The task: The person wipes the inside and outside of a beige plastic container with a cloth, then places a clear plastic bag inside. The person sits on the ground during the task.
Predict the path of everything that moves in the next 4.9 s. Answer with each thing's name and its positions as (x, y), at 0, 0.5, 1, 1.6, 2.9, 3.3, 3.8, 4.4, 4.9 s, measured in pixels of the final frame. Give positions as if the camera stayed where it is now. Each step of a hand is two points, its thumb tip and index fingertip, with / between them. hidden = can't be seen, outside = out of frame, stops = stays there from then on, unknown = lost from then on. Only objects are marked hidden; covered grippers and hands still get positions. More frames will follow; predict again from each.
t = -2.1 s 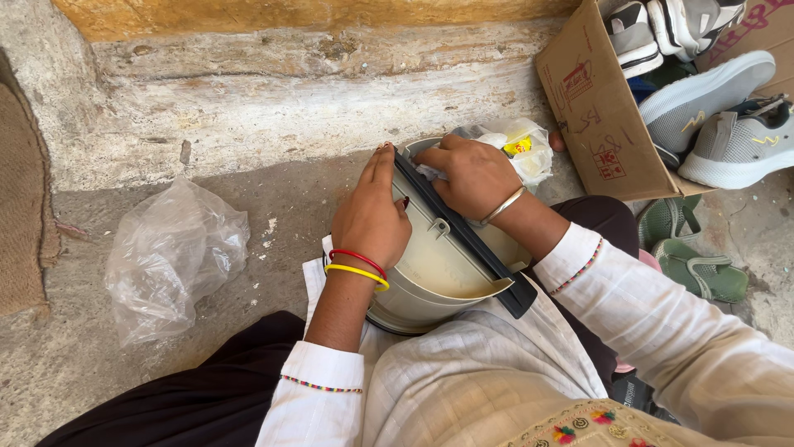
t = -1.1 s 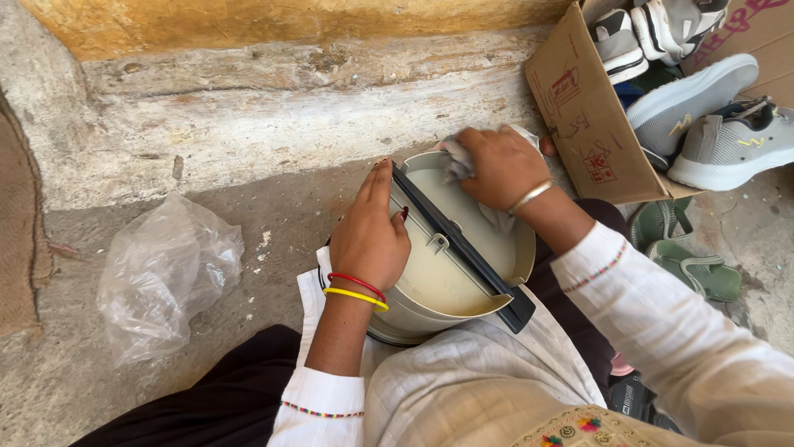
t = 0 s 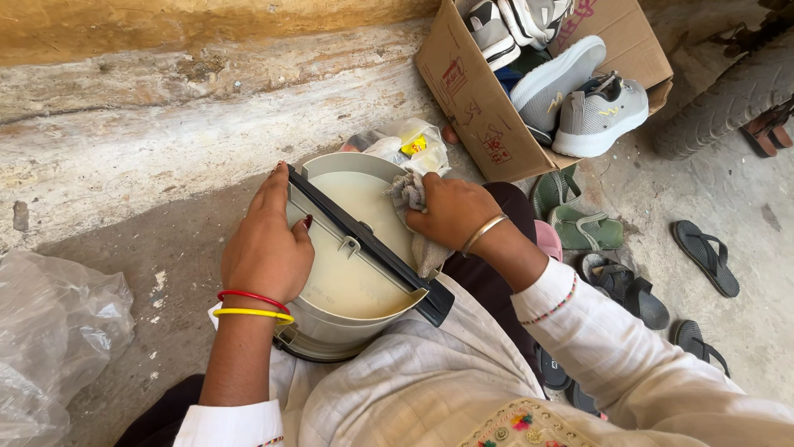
beige plastic pedal bin with black lid: (354, 267) (353, 258) (348, 258) (350, 263) (362, 255) (366, 248) (342, 213) (223, 170) (222, 168)
grey wiping cloth: (416, 209) (340, 163) (412, 204) (386, 180) (407, 273) (449, 270) (460, 263) (325, 245) (322, 245)
left hand: (298, 224)/(276, 163) (291, 228)/(268, 168) (291, 229)/(271, 167) (297, 225)/(277, 169) (269, 233)/(234, 225) (267, 260)/(267, 268) (207, 202)/(195, 201) (169, 140)/(134, 134) (211, 155)/(190, 124)
right hand: (411, 213)/(429, 193) (350, 174)/(336, 138) (406, 210)/(427, 188) (383, 193)/(379, 157) (421, 300)/(405, 275) (459, 297)/(430, 267) (457, 287)/(448, 259) (314, 249)/(310, 230) (309, 242)/(305, 232)

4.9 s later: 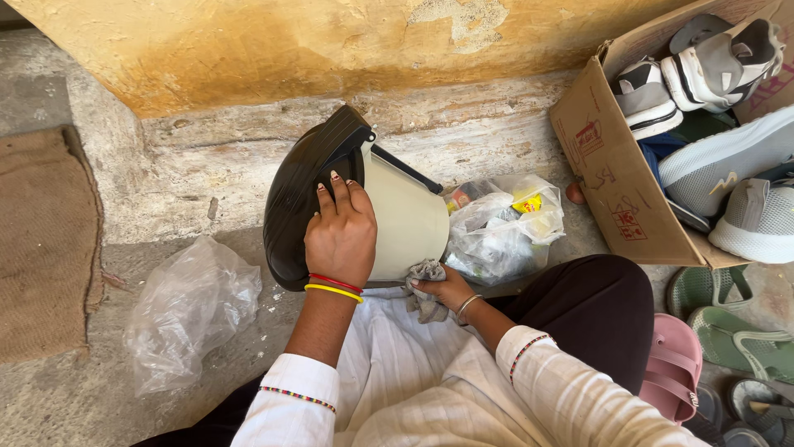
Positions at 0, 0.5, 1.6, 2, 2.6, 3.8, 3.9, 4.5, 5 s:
grey wiping cloth: (426, 286) (458, 232) (454, 159) (439, 163) (405, 158) (357, 168) (357, 208) (399, 157) (378, 238)
left hand: (353, 207)/(344, 181) (410, 207)/(387, 186) (310, 221)/(292, 207) (321, 256)/(291, 239) (309, 239)/(280, 225) (323, 208)/(308, 179) stops
right hand: (415, 281)/(413, 269) (448, 233)/(451, 215) (444, 167)/(443, 157) (429, 173)/(429, 161) (402, 184)/(424, 138) (351, 170)/(347, 144) (358, 219)/(350, 192) (382, 136)/(388, 123) (377, 261)/(371, 230)

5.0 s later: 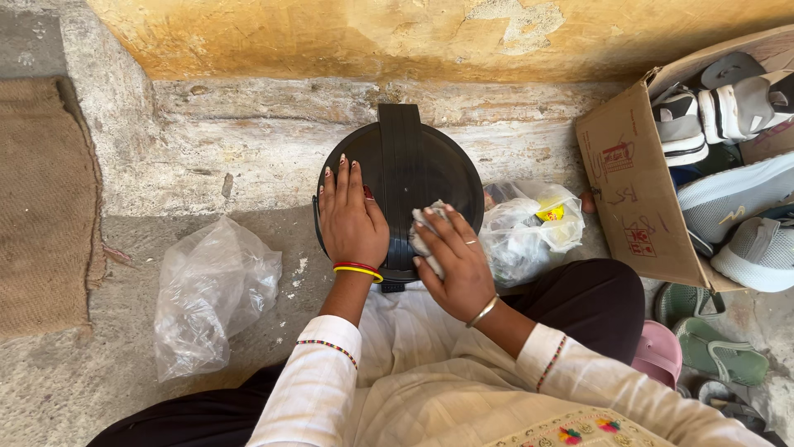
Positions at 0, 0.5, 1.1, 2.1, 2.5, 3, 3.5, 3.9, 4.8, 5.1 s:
grey wiping cloth: (428, 233) (408, 147) (417, 147) (415, 141) (363, 213) (403, 255) (386, 165) (475, 167) (483, 184) (483, 233)
left hand: (367, 198)/(353, 163) (367, 198)/(357, 166) (369, 200)/(350, 166) (355, 199)/(329, 176) (327, 200)/(317, 174) (323, 201)/(326, 179) (327, 206)/(315, 186) (325, 206)/(316, 184) (322, 206)/(315, 183) (320, 203)/(308, 178)
right hand: (425, 256)/(422, 225) (394, 152)/(396, 125) (409, 145)/(405, 127) (395, 124)/(397, 106) (363, 230)/(348, 208) (390, 285)/(371, 273) (355, 143)/(354, 129) (465, 149)/(465, 135) (479, 185)/(483, 164) (483, 204)/(472, 200)

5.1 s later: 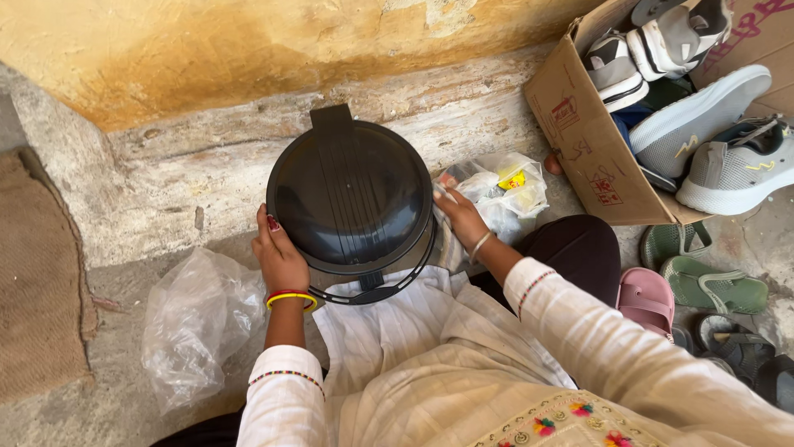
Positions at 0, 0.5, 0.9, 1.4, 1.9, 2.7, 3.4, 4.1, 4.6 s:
beige plastic pedal bin with black lid: (351, 202) (349, 195) (352, 182) (358, 202) (360, 202) (364, 203) (356, 204) (347, 207) (355, 197)
grey wiping cloth: (447, 223) (455, 232) (461, 264) (365, 150) (408, 125) (364, 144) (461, 187) (399, 204) (349, 190)
left hand: (274, 225)/(260, 204) (288, 232)/(259, 232) (327, 237)/(314, 217) (293, 197)/(286, 179) (290, 187)/(276, 198) (281, 198)/(277, 195) (308, 245)/(301, 239) (310, 287)/(299, 266) (392, 206)/(361, 175)
right hand: (439, 195)/(431, 193) (443, 193)/(433, 195) (459, 217)/(446, 227) (372, 172)/(350, 125) (407, 132)/(401, 109) (308, 165)/(283, 155) (446, 176)/(447, 155) (379, 197)/(381, 162) (382, 139)/(376, 116)

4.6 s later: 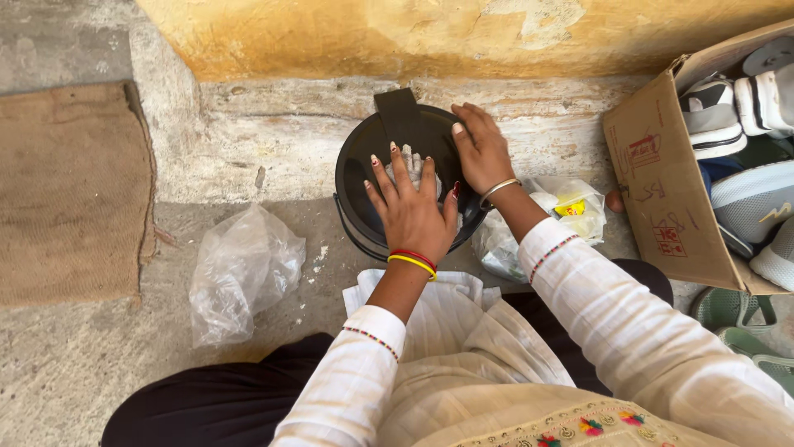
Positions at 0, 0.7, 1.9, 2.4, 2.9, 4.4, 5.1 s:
beige plastic pedal bin with black lid: (413, 181) (418, 171) (423, 170) (418, 173) (448, 185) (473, 221) (467, 217)
grey wiping cloth: (413, 171) (405, 110) (365, 159) (355, 183) (381, 192) (397, 194) (388, 209)
left hand: (450, 196)/(428, 160) (405, 84)/(397, 56) (362, 129)/(349, 116) (352, 168)/(332, 146) (378, 170)/(365, 150) (391, 176)/(389, 160) (387, 196)/(380, 178)
right hand: (453, 129)/(452, 107) (456, 133)/(451, 112) (458, 132)/(453, 112) (455, 133)/(451, 113) (488, 145)/(496, 121) (507, 152)/(512, 138) (510, 143)/(512, 134)

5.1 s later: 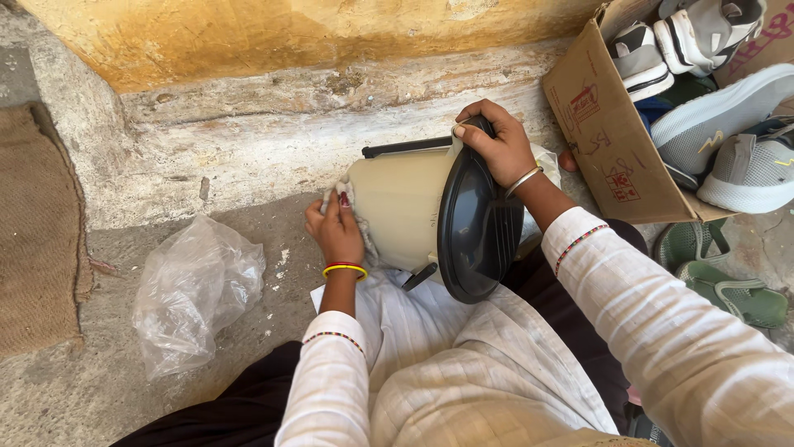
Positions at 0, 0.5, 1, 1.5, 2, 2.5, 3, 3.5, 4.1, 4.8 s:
beige plastic pedal bin with black lid: (429, 214) (431, 217) (427, 216) (435, 221) (429, 227) (402, 225) (384, 218) (396, 207) (394, 202) (387, 218)
grey wiping cloth: (349, 217) (412, 160) (390, 235) (358, 202) (370, 215) (378, 216) (384, 194) (323, 202) (408, 160) (334, 247)
left hand: (346, 204)/(336, 186) (411, 154)/(412, 149) (379, 207)/(376, 194) (347, 183)/(345, 174) (357, 198)/(351, 181) (370, 202)/(364, 187) (381, 197)/(380, 177) (322, 200)/(317, 186) (405, 163)/(402, 147) (309, 215)/(296, 216)
right hand: (460, 133)/(461, 123) (451, 137)/(458, 125) (442, 133)/(450, 123) (447, 145)/(456, 129) (420, 192)/(416, 161) (403, 246)/(398, 170) (422, 244)/(393, 197) (430, 242)/(426, 189) (430, 184)/(445, 147) (457, 236)/(446, 190)

